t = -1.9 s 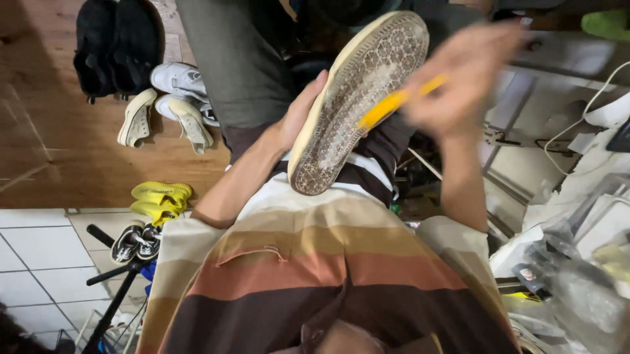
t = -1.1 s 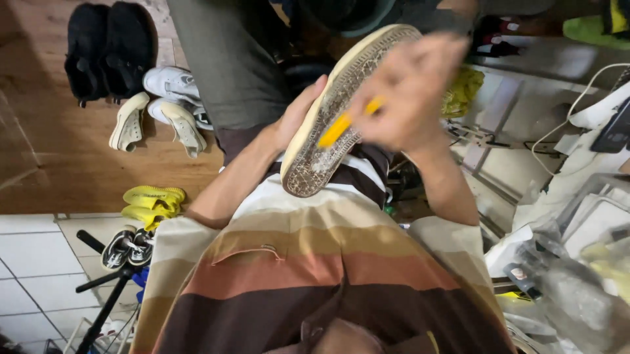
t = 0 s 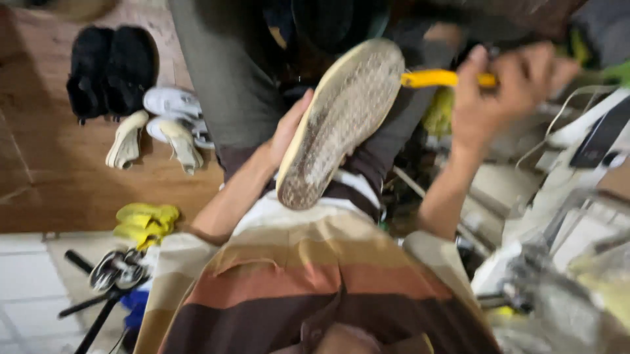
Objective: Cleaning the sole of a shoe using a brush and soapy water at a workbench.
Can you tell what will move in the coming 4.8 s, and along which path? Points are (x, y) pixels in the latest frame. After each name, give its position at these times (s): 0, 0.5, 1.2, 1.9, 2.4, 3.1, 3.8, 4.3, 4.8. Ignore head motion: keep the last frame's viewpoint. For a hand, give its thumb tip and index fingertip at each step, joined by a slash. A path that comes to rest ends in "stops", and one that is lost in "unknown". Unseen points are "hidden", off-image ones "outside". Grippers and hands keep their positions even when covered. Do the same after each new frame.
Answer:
sneaker with brown patterned sole: (339, 121) (322, 123) (324, 119) (322, 120) (325, 123) (326, 114) (336, 118) (333, 125) (329, 124)
yellow scrub brush: (445, 79) outside outside outside outside outside (374, 105) (335, 145) (323, 164)
left hand: (310, 98)/(355, 132) (297, 78)/(352, 115) (299, 73)/(353, 106) (298, 73)/(352, 107) (302, 77)/(356, 108) (298, 76)/(356, 108) (314, 92)/(354, 122) (318, 97)/(353, 123) (316, 97)/(347, 121)
right hand: (474, 65)/(479, 85) (488, 39)/outside outside unknown

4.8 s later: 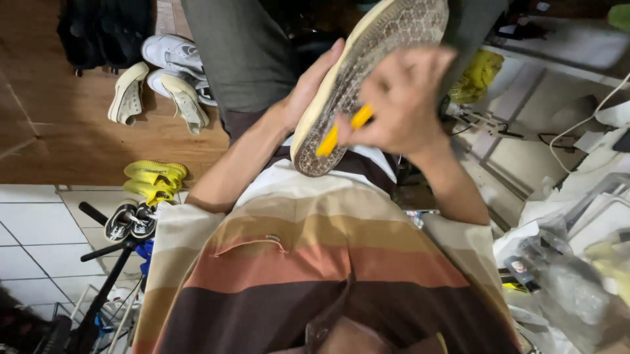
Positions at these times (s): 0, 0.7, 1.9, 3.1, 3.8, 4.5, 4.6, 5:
sneaker with brown patterned sole: (354, 81) (362, 87) (368, 81) (363, 85) (369, 86) (356, 71) (364, 81) (357, 80)
yellow scrub brush: (345, 129) (382, 85) (421, 68) (391, 88) (416, 95) (338, 124) (378, 76) (370, 78)
left hand: (342, 46)/(377, 78) (342, 49)/(386, 89) (340, 54)/(382, 85) (338, 52)/(380, 91) (338, 50)/(383, 81) (338, 51)/(377, 75) (338, 48)/(381, 83) (338, 46)/(379, 75)
right hand: (354, 99)/(412, 77) (390, 60)/(422, 57) (421, 54)/(449, 60) (406, 65)/(430, 63) (423, 76)/(446, 87) (352, 89)/(376, 86) (387, 46)/(411, 52) (382, 49)/(409, 54)

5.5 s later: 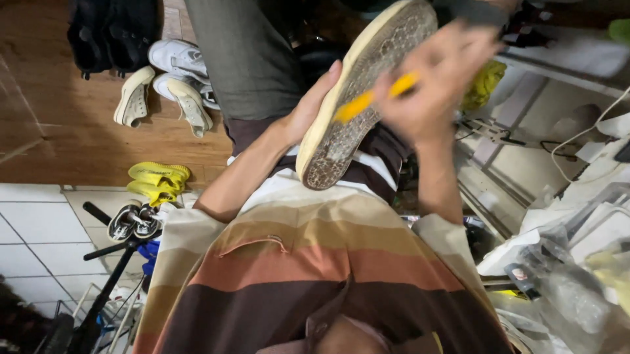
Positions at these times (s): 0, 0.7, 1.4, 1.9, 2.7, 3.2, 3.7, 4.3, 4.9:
sneaker with brown patterned sole: (360, 91) (363, 87) (350, 86) (345, 88) (344, 86) (340, 83) (345, 84) (346, 69) (346, 92)
yellow scrub brush: (374, 97) (388, 105) (451, 67) hidden hidden outside outside outside (343, 135)
left hand: (338, 63)/(381, 80) (336, 54)/(379, 82) (322, 49)/(372, 72) (323, 30)/(376, 72) (322, 23)/(380, 73) (316, 26)/(377, 63) (314, 27)/(391, 53) (310, 25)/(387, 58) (333, 52)/(373, 79)
right hand: (386, 71)/(409, 76) (393, 86)/(415, 94) (456, 76)/(488, 50) unknown

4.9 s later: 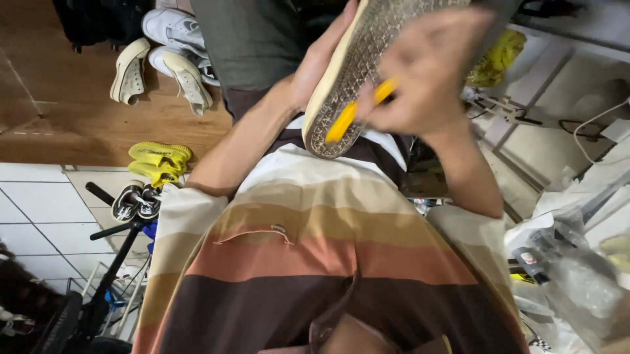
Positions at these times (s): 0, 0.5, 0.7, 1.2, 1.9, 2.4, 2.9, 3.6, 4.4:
sneaker with brown patterned sole: (366, 57) (369, 65) (371, 58) (370, 59) (378, 52) (387, 65) (385, 59) (387, 61) (386, 65)
yellow scrub brush: (359, 108) (389, 58) (404, 34) (353, 108) (431, 51) (394, 114) (357, 126) (435, 54) (395, 64)
left hand: (353, 7)/(398, 41) (354, 14)/(399, 55) (352, 16)/(400, 57) (353, 19)/(395, 49) (345, 11)/(397, 56) (359, 23)/(393, 57) (366, 22)/(389, 73) (359, 24)/(398, 66) (366, 23)/(412, 51)

